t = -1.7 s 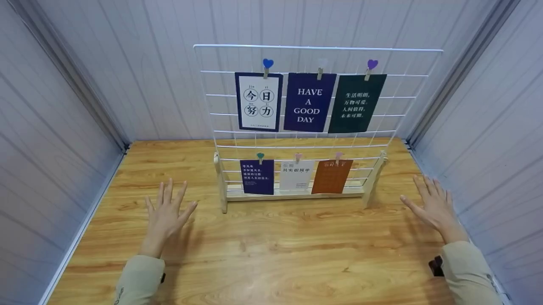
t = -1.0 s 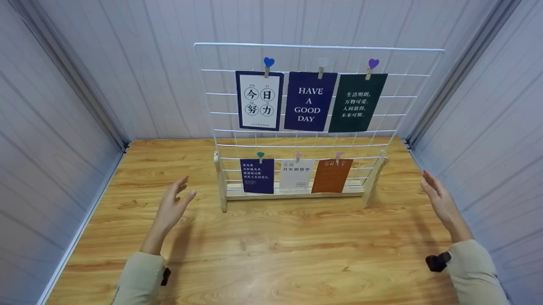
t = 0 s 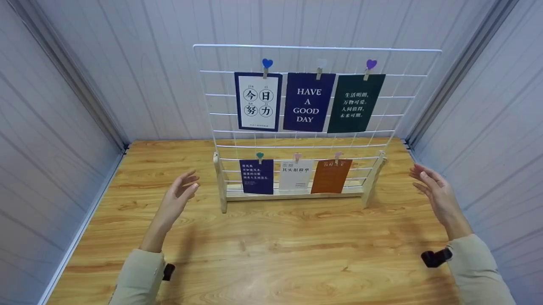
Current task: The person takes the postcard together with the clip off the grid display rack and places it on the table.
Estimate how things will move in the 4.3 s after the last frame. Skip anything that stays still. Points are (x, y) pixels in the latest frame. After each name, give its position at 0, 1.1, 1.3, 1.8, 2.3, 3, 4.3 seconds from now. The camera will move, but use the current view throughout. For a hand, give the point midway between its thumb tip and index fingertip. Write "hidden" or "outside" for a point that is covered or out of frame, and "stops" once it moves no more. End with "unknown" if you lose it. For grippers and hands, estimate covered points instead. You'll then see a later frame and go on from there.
left hand: (194, 176) (207, 162) (210, 159) (213, 156) (221, 151) (230, 140) (233, 122)
right hand: (416, 168) (407, 150) (400, 146) (380, 140) (361, 135) (331, 124) (289, 86)

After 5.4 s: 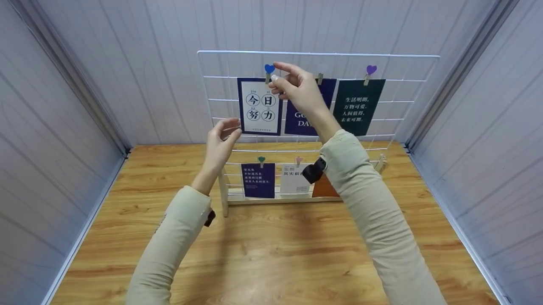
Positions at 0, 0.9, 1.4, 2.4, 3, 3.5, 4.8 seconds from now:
white postcard with blue border: (260, 107) (260, 107) (261, 107) (260, 110) (262, 109) (260, 110) (258, 121)
wooden clip with blue heart: (269, 72) (269, 72) (268, 72) (267, 73) (269, 68) (270, 74) (303, 114)
left hand: (236, 124) (239, 125) (241, 124) (241, 127) (241, 127) (240, 128) (239, 140)
right hand: (271, 69) (267, 68) (267, 67) (266, 67) (268, 63) (268, 70) (300, 109)

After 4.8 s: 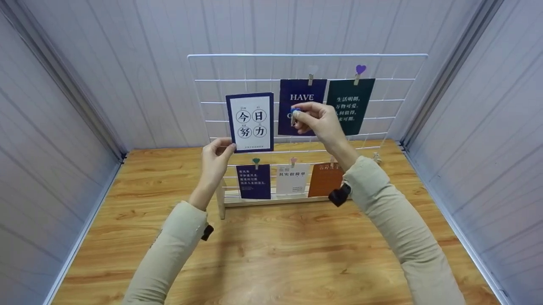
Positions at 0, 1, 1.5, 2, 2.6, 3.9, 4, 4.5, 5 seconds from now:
white postcard with blue border: (251, 123) (245, 138) (235, 148) (224, 157) (205, 171) (181, 195) (180, 198) (176, 207) (176, 213)
wooden clip with blue heart: (294, 115) (332, 134) (349, 142) (365, 153) (385, 165) (418, 191) (419, 192) (422, 204) (432, 220)
left hand: (232, 143) (227, 157) (216, 166) (208, 175) (190, 190) (166, 215) (165, 217) (163, 227) (162, 232)
right hand: (291, 110) (330, 129) (347, 137) (362, 148) (381, 161) (416, 187) (416, 189) (421, 201) (429, 218)

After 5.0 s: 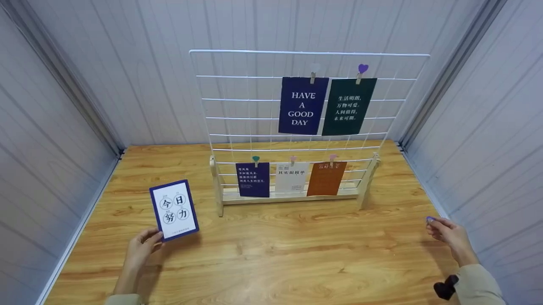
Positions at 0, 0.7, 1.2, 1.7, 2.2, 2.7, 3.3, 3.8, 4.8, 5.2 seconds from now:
white postcard with blue border: (174, 210) (175, 227) (165, 241) (154, 246) (153, 249) (150, 251) stops
wooden clip with blue heart: (429, 220) (428, 232) (434, 238) (437, 243) (437, 243) (438, 243) (438, 245) (440, 250) stops
left hand: (160, 229) (157, 245) (145, 258) (137, 265) (130, 267) (126, 269) (124, 266) (124, 265) (161, 221) (181, 213)
right hand: (427, 218) (423, 229) (430, 237) (435, 242) (433, 244) (435, 243) (435, 245) (439, 241) (431, 219) (421, 210)

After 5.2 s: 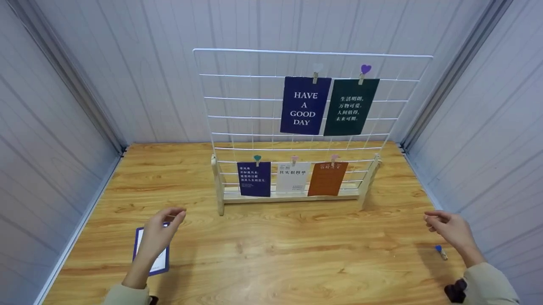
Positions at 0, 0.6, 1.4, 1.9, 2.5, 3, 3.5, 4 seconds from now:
left hand: (182, 210) (207, 207) (228, 204) (238, 199) (252, 194) (260, 192) (266, 190) (270, 182)
right hand: (422, 212) (403, 204) (380, 199) (367, 195) (355, 186) (348, 183) (339, 176) (332, 164)

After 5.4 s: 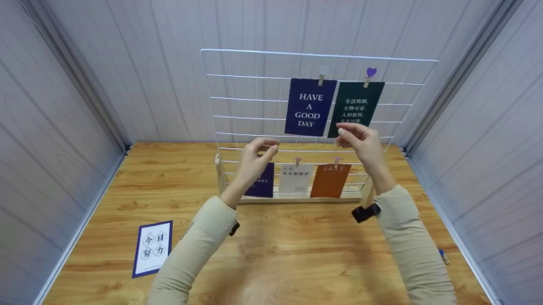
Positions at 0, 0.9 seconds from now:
left hand: (275, 144) (280, 125)
right hand: (336, 126) (336, 91)

